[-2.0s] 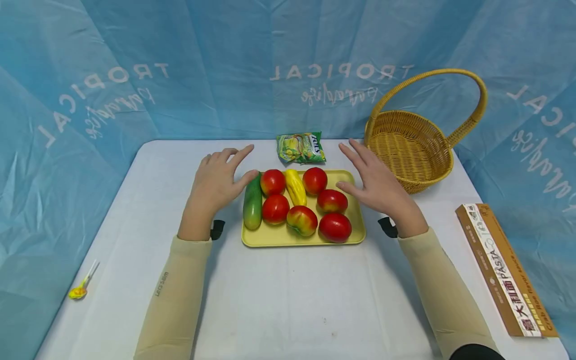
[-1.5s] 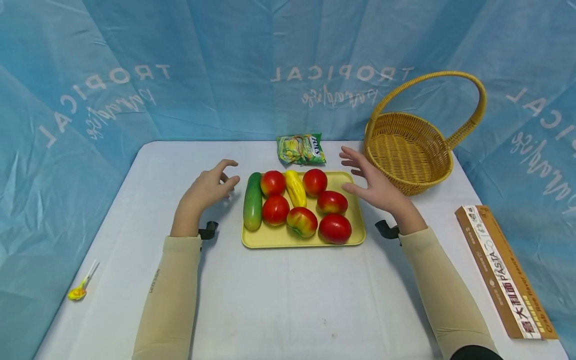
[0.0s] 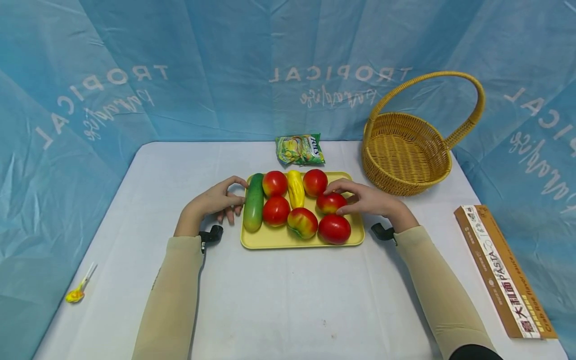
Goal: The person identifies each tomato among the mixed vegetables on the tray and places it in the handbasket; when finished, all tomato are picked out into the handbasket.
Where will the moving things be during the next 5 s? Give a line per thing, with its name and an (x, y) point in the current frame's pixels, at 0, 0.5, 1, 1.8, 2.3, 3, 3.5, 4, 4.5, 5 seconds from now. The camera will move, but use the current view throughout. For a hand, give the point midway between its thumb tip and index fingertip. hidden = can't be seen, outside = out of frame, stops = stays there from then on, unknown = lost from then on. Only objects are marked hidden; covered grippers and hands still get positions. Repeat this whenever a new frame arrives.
red and yellow tomato: (331, 203) (331, 201) (333, 198) (339, 181) (350, 170) (384, 150) (402, 141) (406, 140) (403, 143) (403, 144)
right hand: (323, 203) (324, 199) (326, 198) (334, 182) (346, 171) (378, 150) (395, 141) stops

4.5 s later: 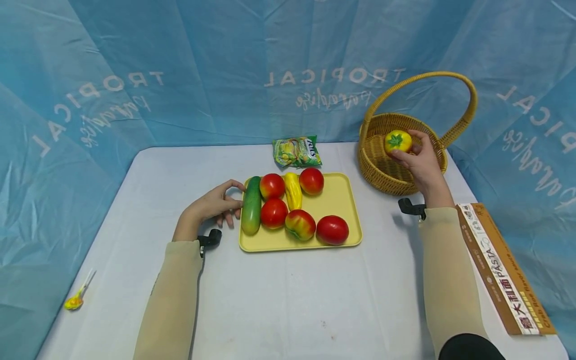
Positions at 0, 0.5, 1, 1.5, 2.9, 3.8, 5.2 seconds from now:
red and yellow tomato: (398, 143) (397, 144) (386, 163) stops
right hand: (392, 141) (390, 141) (392, 140) (397, 136) (320, 156) (304, 175) (307, 175)

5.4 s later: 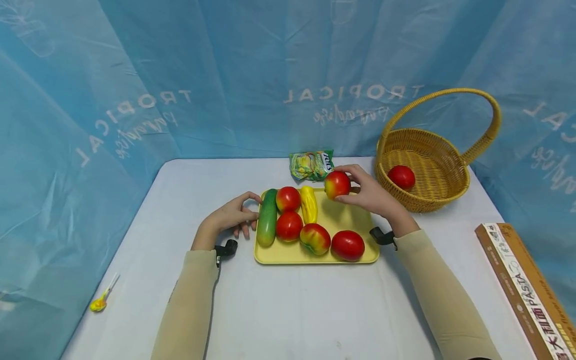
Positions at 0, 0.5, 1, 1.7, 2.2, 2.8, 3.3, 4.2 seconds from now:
red and yellow tomato: (337, 185) (347, 178) (354, 176) (400, 157) (415, 156) (424, 158) (408, 161) (408, 161)
right hand: (328, 185) (342, 176) (351, 174) (397, 158) (411, 155) (420, 159) (425, 156) (406, 143)

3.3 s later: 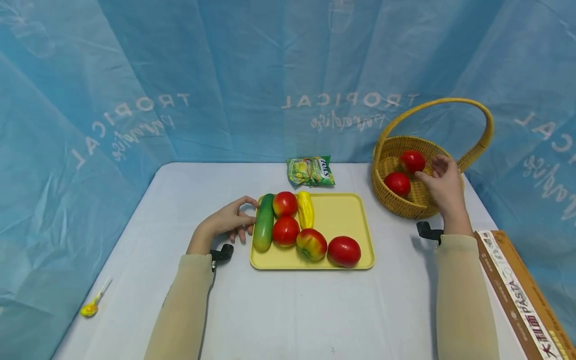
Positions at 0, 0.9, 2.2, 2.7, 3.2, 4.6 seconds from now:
red and yellow tomato: (311, 244) (311, 244) (311, 244) (311, 244) (311, 245) (373, 179)
right hand: (420, 162) (402, 149) (305, 218) (300, 238) (299, 246) (366, 175)

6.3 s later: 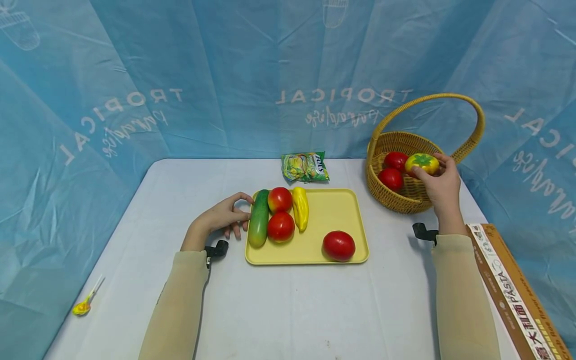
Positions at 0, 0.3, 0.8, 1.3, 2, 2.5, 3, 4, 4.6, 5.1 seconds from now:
red and yellow tomato: (422, 165) (421, 179) stops
red and yellow tomato: (338, 246) (338, 246) (338, 246) (338, 246) (338, 245) (339, 244) (339, 236) (396, 174) (415, 171) (418, 172)
right hand: (417, 159) (418, 156) (384, 153) (330, 208) (326, 243) (327, 242) (329, 233) (388, 168) (408, 162) (410, 162)

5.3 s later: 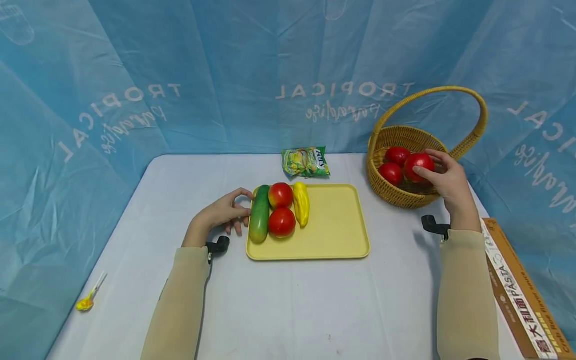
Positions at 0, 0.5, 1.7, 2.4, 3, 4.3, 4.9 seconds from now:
red and yellow tomato: (419, 168) (419, 186) stops
right hand: (411, 157) (413, 155) (353, 160) (294, 188) (278, 208) (272, 225) (272, 227)

